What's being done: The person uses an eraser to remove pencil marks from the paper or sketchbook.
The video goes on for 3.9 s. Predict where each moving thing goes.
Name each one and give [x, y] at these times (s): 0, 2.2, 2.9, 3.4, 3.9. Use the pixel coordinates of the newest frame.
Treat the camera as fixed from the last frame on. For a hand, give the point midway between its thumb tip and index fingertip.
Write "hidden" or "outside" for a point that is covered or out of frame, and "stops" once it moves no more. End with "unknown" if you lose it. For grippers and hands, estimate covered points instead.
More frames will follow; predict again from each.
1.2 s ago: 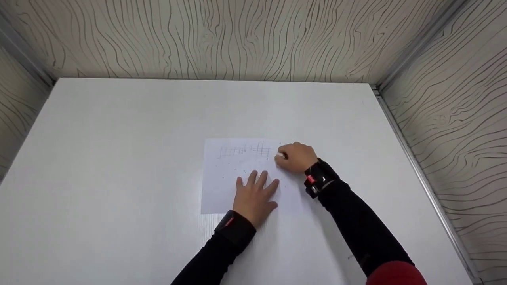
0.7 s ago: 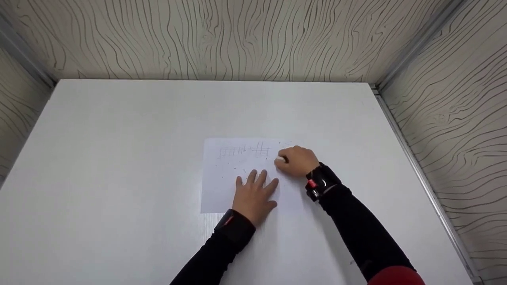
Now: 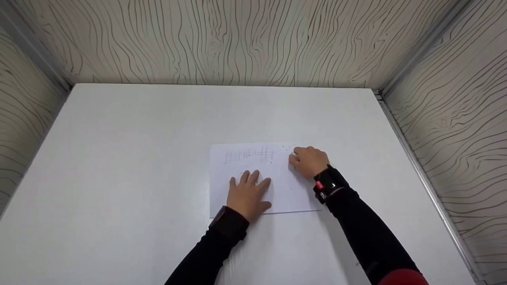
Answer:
small white eraser: [292, 154] [269, 157] [277, 152] [283, 147] [270, 160]
right hand: [299, 167] [282, 164] unknown

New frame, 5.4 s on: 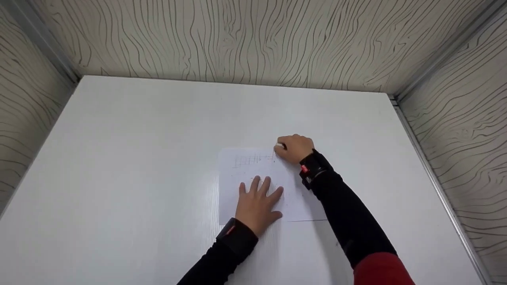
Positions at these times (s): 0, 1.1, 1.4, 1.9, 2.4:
small white eraser: [280, 146] [286, 159] [285, 158] [278, 158] [281, 153]
left hand: [287, 209] [285, 206] [269, 202] [273, 204] [273, 204]
right hand: [287, 158] [294, 172] [293, 172] [287, 172] [289, 166]

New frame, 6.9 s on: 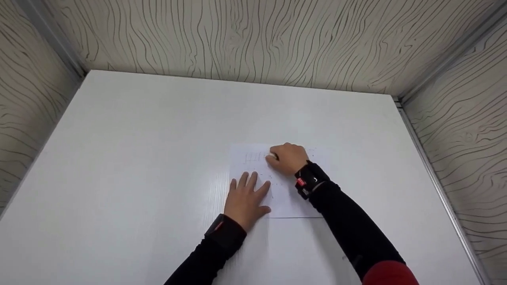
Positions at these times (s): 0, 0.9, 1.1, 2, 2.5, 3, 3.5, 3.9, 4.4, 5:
small white eraser: hidden [284, 171] [286, 171] [291, 167] [288, 155] [279, 159] [278, 154] [281, 146] stops
white paper sheet with pencil marks: [281, 180] [292, 187] stops
left hand: [275, 203] [286, 209] stops

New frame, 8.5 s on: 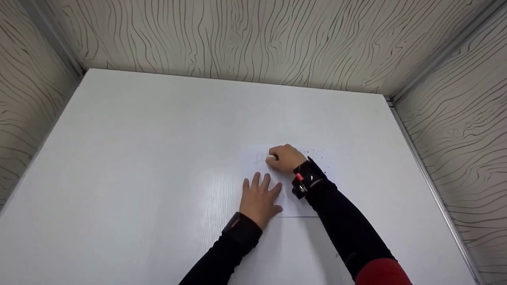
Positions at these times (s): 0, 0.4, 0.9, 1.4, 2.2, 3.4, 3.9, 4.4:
small white eraser: [271, 157] [274, 145] [273, 160] [271, 145] [268, 159] [264, 152] stops
left hand: [287, 203] [287, 203] [270, 199] stops
right hand: [279, 166] [280, 156] [281, 170] [280, 159] [278, 166] [271, 164] [268, 167] [271, 163]

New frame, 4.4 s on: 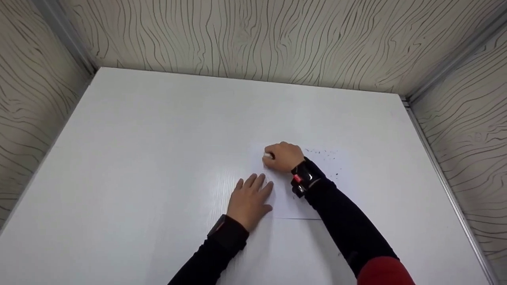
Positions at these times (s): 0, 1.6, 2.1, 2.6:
small white eraser: [267, 155] hidden [282, 158] [275, 166]

